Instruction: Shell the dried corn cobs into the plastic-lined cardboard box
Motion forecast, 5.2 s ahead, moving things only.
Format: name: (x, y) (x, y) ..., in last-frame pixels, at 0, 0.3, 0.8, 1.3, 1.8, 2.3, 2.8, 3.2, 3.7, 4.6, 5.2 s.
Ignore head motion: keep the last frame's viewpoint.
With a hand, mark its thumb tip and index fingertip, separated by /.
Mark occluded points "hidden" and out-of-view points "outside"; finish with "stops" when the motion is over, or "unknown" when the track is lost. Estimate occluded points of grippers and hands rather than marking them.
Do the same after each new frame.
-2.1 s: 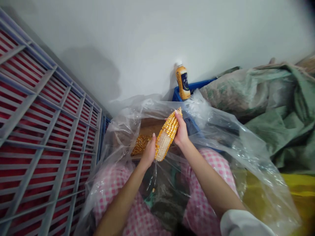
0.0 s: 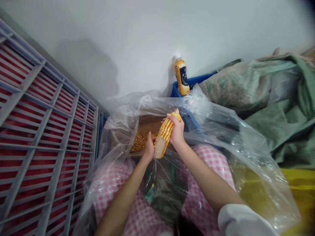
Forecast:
right hand: (168, 114)/(171, 116) (167, 115)/(169, 117) (166, 115)/(168, 117) (172, 112)/(170, 112) (168, 113)/(167, 114) (163, 116)/(164, 115) (163, 115)/(164, 116) (163, 114)/(163, 116) (162, 115)/(163, 117) stops

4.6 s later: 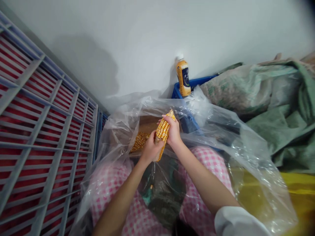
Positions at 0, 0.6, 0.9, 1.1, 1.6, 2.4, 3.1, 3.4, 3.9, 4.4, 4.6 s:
dried yellow corn cob: (163, 134) (162, 137) (162, 137) (162, 136) (162, 137) (161, 136) (161, 137) (161, 138) (163, 138) (160, 140) (159, 142)
right hand: (164, 115)/(165, 117) (162, 116)/(164, 118) (163, 115)/(165, 117) (163, 115)/(164, 117) (162, 117)/(164, 118) (161, 116)/(164, 118) (162, 116)/(164, 118) (160, 118)/(162, 120) (163, 117)/(164, 119) (158, 119)/(159, 120) (156, 121)/(158, 122)

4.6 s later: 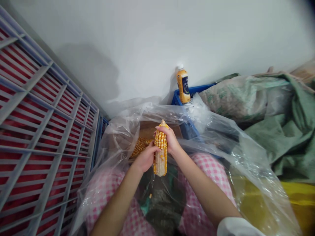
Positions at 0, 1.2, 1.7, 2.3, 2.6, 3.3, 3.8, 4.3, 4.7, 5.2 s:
left hand: (161, 150)/(161, 141) (160, 145)/(159, 138) (161, 146)/(161, 137) (159, 143)/(160, 138) (158, 146)/(159, 140) (158, 143)/(160, 139) (158, 148)/(159, 141) (158, 146)/(159, 143) (161, 144)/(161, 139) (161, 148)/(161, 141)
right hand: (158, 127)/(159, 127) (158, 125)/(160, 126) (161, 123)/(161, 124) (162, 122)/(162, 124) (160, 125)/(160, 127) (160, 124)/(160, 126) (158, 126)/(158, 127) stops

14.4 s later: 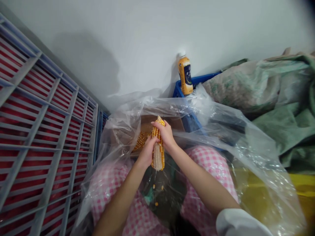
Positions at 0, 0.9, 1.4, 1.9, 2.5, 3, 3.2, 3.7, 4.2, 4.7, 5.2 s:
left hand: (160, 140)/(158, 138) (159, 141)/(156, 140) (158, 135)/(157, 137) (158, 138)/(156, 140) (158, 137)/(157, 139) (162, 136)/(161, 133) (160, 135)/(160, 135) (157, 138)/(154, 139) (160, 135)/(155, 127) stops

